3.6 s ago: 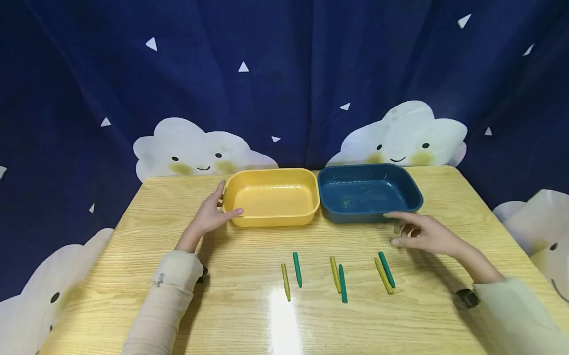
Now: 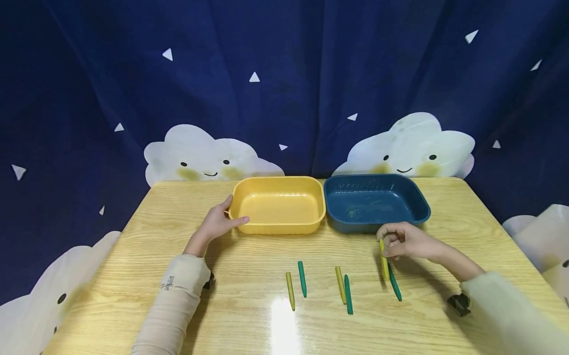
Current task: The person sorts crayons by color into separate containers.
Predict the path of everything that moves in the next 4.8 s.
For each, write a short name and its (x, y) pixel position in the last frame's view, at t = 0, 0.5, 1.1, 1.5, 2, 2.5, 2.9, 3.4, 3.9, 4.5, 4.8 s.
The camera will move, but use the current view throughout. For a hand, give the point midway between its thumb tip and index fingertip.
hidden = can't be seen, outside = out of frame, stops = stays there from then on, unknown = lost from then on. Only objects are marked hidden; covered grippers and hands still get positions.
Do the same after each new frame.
yellow crayon: (384, 260) (377, 241) (371, 225) (366, 213) (358, 199) (346, 185) (338, 174) (329, 166) (314, 162) (297, 159) (287, 160)
right hand: (382, 248) (377, 230) (373, 214) (367, 203) (360, 188) (349, 175) (340, 164) (332, 157) (319, 154) (301, 151) (293, 153)

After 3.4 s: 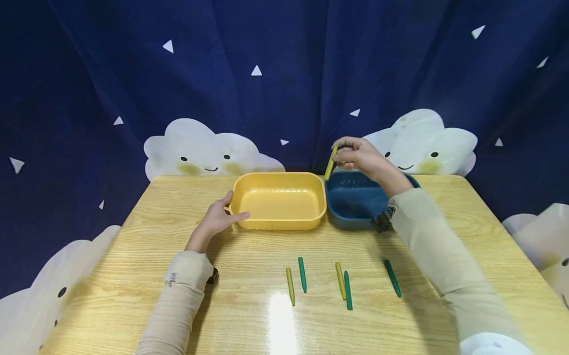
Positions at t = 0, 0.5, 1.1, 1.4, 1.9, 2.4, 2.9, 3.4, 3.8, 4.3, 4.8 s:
yellow crayon: (331, 163) (316, 159) (298, 155) (289, 156) (276, 161) (266, 170) (262, 184) (266, 200) stops
right hand: (335, 154) (321, 150) (302, 147) (295, 150) (283, 153) (276, 163) (272, 175) (272, 188) (272, 188) (265, 170) (268, 170)

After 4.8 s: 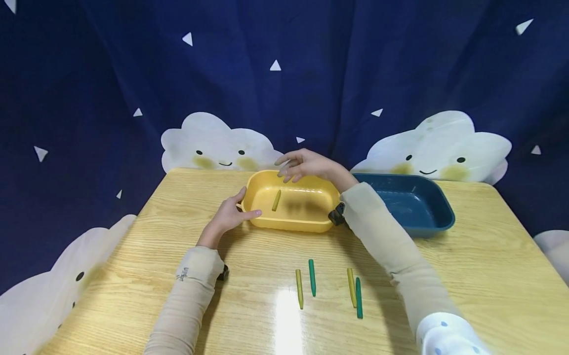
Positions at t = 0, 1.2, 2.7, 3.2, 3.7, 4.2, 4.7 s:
right hand: (282, 169) (313, 205) (344, 257) (347, 266) (350, 270) (353, 272) (353, 267)

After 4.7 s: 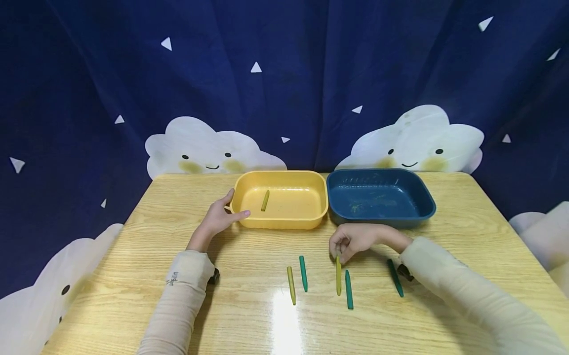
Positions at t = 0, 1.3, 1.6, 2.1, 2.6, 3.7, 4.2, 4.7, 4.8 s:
yellow crayon: (339, 275) (325, 249) (320, 239) (316, 218) (309, 199) (290, 164) (277, 156) (267, 151) (264, 150)
right hand: (341, 260) (331, 235) (328, 224) (326, 206) (321, 188) (302, 157) (290, 147) (280, 143) (278, 142)

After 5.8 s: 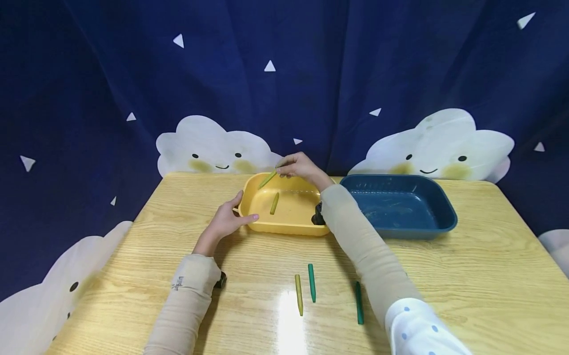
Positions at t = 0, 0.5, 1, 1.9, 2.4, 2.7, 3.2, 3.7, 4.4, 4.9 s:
yellow crayon: (268, 179) (267, 189) (269, 200) stops
right hand: (279, 170) (279, 183) (282, 191) (277, 171) (279, 171) (281, 175) (289, 185) (295, 200) (301, 227) (302, 257)

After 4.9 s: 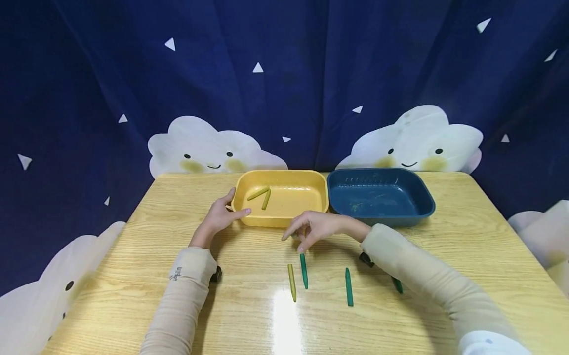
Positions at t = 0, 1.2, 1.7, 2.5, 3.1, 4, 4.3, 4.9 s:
yellow crayon: (292, 282) (292, 282) (291, 279) (285, 270) (282, 260) (279, 240) (278, 231) (274, 211)
right hand: (293, 246) (291, 269) (295, 270) (291, 258) (289, 248) (287, 228) (286, 219) (283, 199)

